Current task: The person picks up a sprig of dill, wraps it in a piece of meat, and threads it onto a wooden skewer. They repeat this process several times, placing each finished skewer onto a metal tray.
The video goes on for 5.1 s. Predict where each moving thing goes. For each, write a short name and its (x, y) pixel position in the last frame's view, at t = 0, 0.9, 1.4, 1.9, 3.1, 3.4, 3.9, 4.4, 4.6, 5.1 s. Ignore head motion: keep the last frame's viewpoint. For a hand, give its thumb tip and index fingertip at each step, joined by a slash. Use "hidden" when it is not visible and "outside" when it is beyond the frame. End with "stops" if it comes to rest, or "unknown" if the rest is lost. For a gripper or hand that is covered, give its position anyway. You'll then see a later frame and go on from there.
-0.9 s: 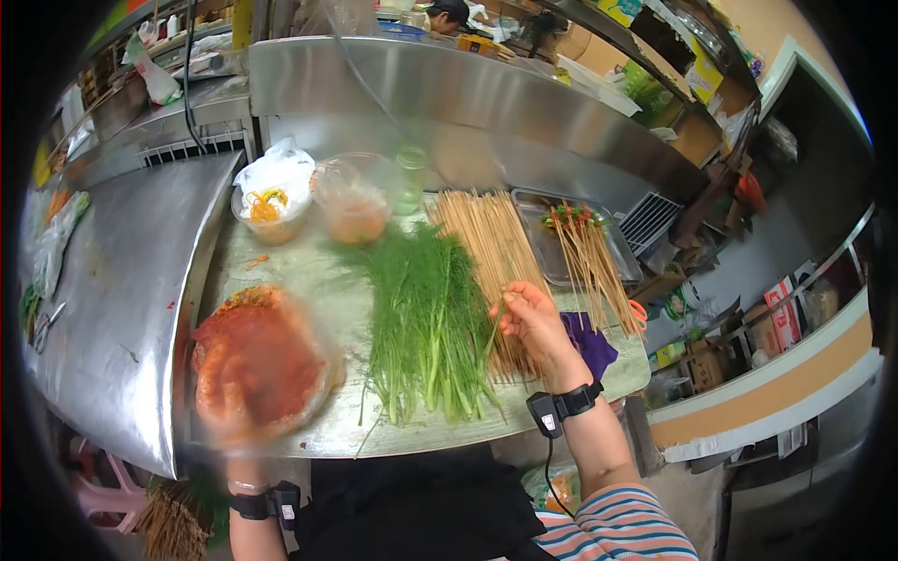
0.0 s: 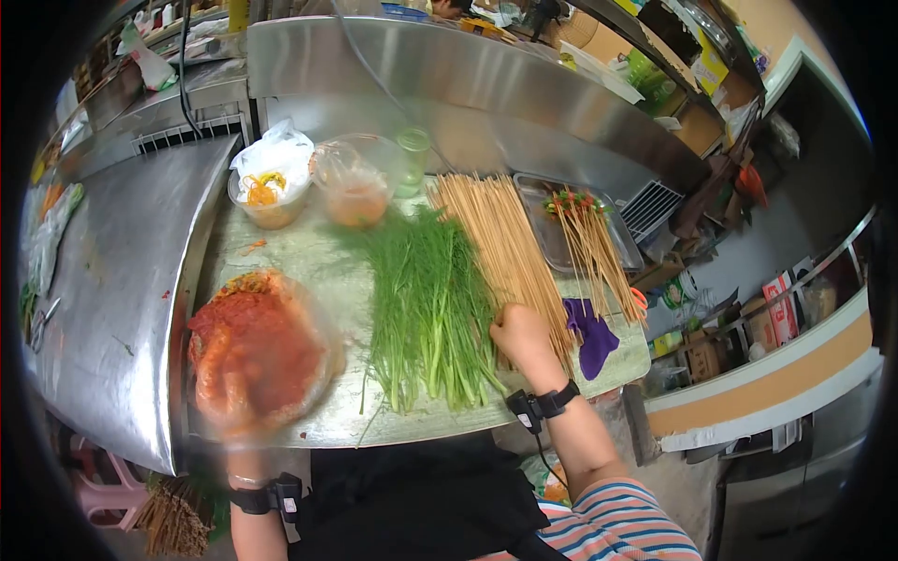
sprig of dill: hidden hidden hidden (447, 374) (351, 374) (341, 382) (333, 383) (328, 375) (321, 373) (363, 378)
left hand: (231, 361)/(222, 336) (236, 362)/(226, 337) (235, 362)/(226, 340) (236, 362)/(228, 339) (341, 387)/(348, 369) (315, 375)/(318, 365) (304, 382)/(303, 377) (297, 373)/(301, 362) (290, 367)/(298, 351) (215, 374)/(214, 361)
right hand: (492, 325)/(504, 323) (487, 339)/(482, 351) (495, 377)/(489, 369) (485, 358)/(479, 348) (373, 386)/(383, 382) (355, 391)/(355, 377) (345, 394)/(337, 371) (332, 386)/(321, 365) (341, 373)/(338, 359) (377, 373)/(376, 366)

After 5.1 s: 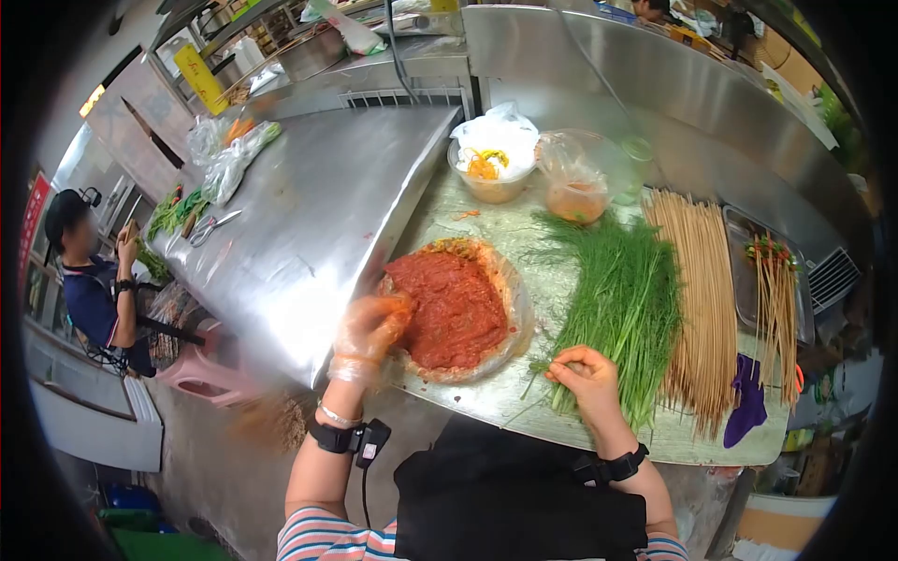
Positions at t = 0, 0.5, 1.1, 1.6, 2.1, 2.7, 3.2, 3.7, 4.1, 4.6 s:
sprig of dill: (540, 367) (539, 369) (536, 370) (535, 370) (520, 374) (483, 346) (481, 327) (473, 327) (473, 335) (471, 316)
piece of marinated meat: hidden (466, 321) (416, 309) (415, 308) (437, 316) (476, 355) (471, 340) (464, 342) (463, 349) (468, 334)
pair of wooden skewers: hidden hidden hidden hidden hidden hidden hidden hidden (717, 313) (738, 274)
left hand: (398, 318)/(401, 307) (476, 316)/(475, 303) (414, 300)/(423, 282) (412, 305)/(421, 283) (427, 308)/(434, 304) (473, 355)/(485, 335) (455, 334)/(454, 319) (448, 334)/(448, 318) (451, 342)/(451, 324) (448, 338)/(448, 316)
right hand: (555, 368)/(556, 361) (553, 368)/(553, 363) (551, 367)/(551, 363) (549, 368)/(550, 360) (540, 377)/(542, 368) (496, 352)/(495, 345) (710, 300)/(719, 294) (715, 307)/(718, 314) (713, 311)/(719, 317) (737, 272)/(725, 276)

